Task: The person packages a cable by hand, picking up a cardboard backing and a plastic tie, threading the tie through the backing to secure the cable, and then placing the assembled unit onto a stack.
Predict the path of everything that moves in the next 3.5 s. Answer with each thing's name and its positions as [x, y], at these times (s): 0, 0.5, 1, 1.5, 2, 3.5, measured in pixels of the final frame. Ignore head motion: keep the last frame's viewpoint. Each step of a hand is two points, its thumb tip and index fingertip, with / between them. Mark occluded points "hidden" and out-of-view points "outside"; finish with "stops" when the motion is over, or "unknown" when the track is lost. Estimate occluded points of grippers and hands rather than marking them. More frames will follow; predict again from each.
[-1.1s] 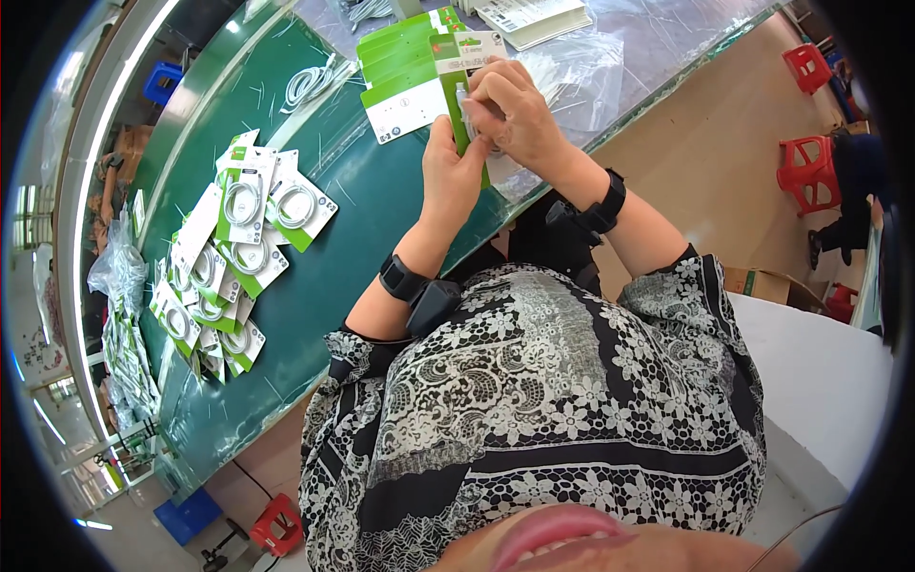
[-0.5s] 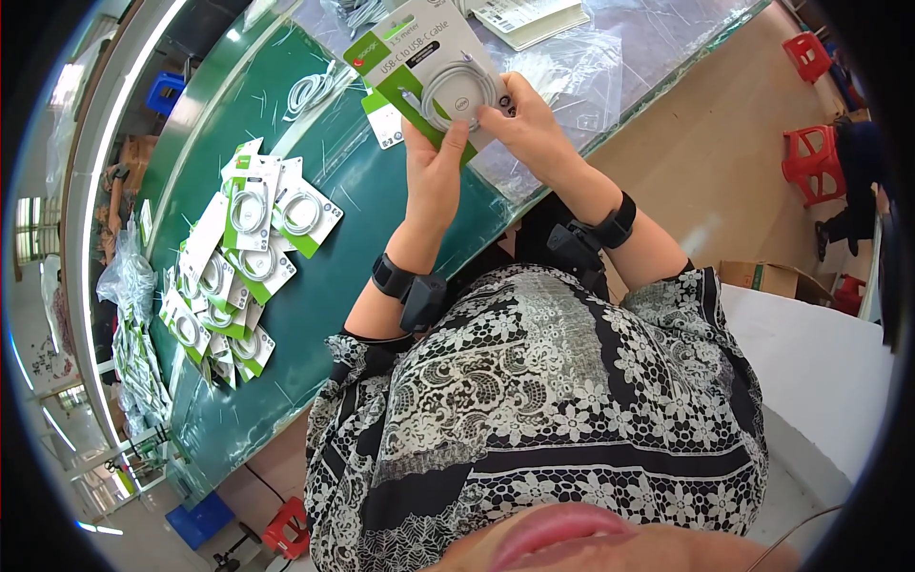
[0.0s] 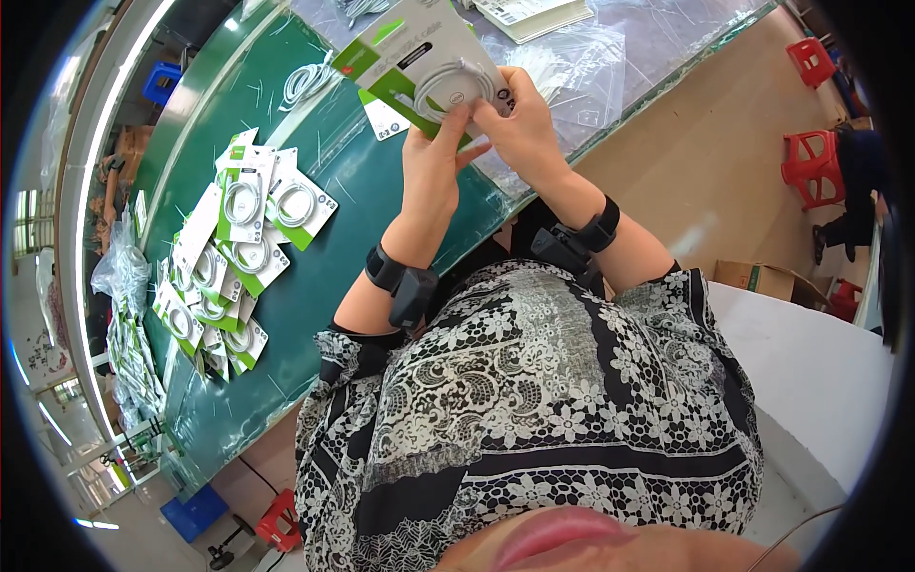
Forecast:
green and white cardboard backing card: [422, 69] [452, 73] [451, 81] [419, 96] [414, 131] [373, 121]
coiled white USB cable: [452, 92] [470, 99] [465, 104] [424, 99] [413, 139] hidden
left hand: [463, 108]/[464, 98] [477, 121]/[476, 103] [472, 122]/[467, 101] [429, 116]/[431, 104] [413, 156]/[425, 147] [381, 145]/[400, 144]
right hand: [472, 100]/[482, 82] [481, 73]/[494, 62] [490, 85]/[492, 71] [523, 96]/[525, 78] [520, 152]/[518, 149] [428, 156]/[420, 141]

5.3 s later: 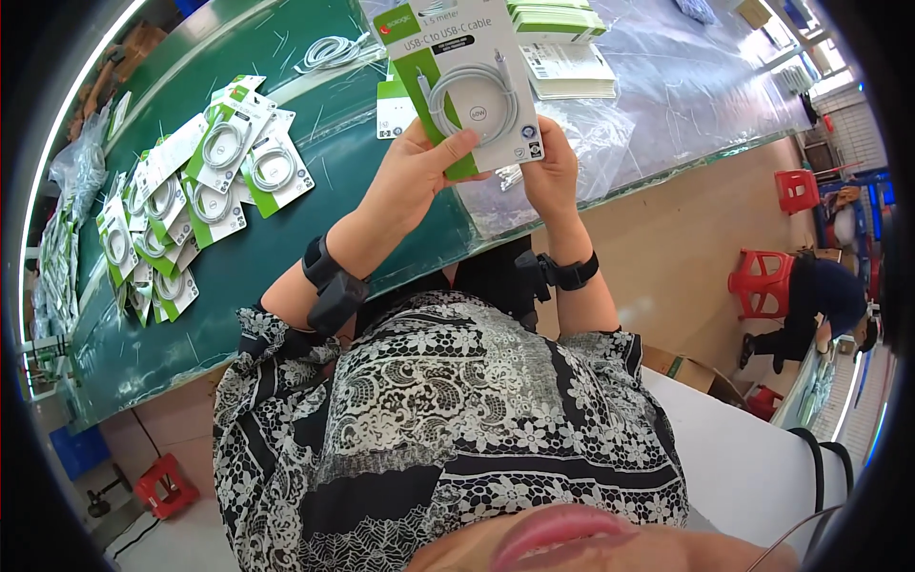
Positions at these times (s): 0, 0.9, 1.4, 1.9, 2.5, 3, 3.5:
green and white cardboard backing card: [460, 79] [444, 88] [464, 73] [453, 65] [560, 170] [575, 241] [558, 211]
coiled white USB cable: [472, 106] [454, 101] [484, 104] [465, 86] hidden hidden hidden
white plastic tie: hidden hidden hidden hidden [473, 99] [498, 161] [467, 118]
left hand: [465, 132]/[474, 112] [455, 122]/[457, 99] [468, 129]/[469, 99] [460, 114]/[463, 87] [479, 139]/[493, 118] [489, 167]/[508, 148] [478, 151]/[490, 127]
right hand: [513, 141]/[520, 112] [510, 137]/[526, 109] [496, 161]/[500, 152] [508, 149]/[506, 138] [499, 144]/[494, 117] [614, 282]/[591, 215] [575, 209]/[558, 157]

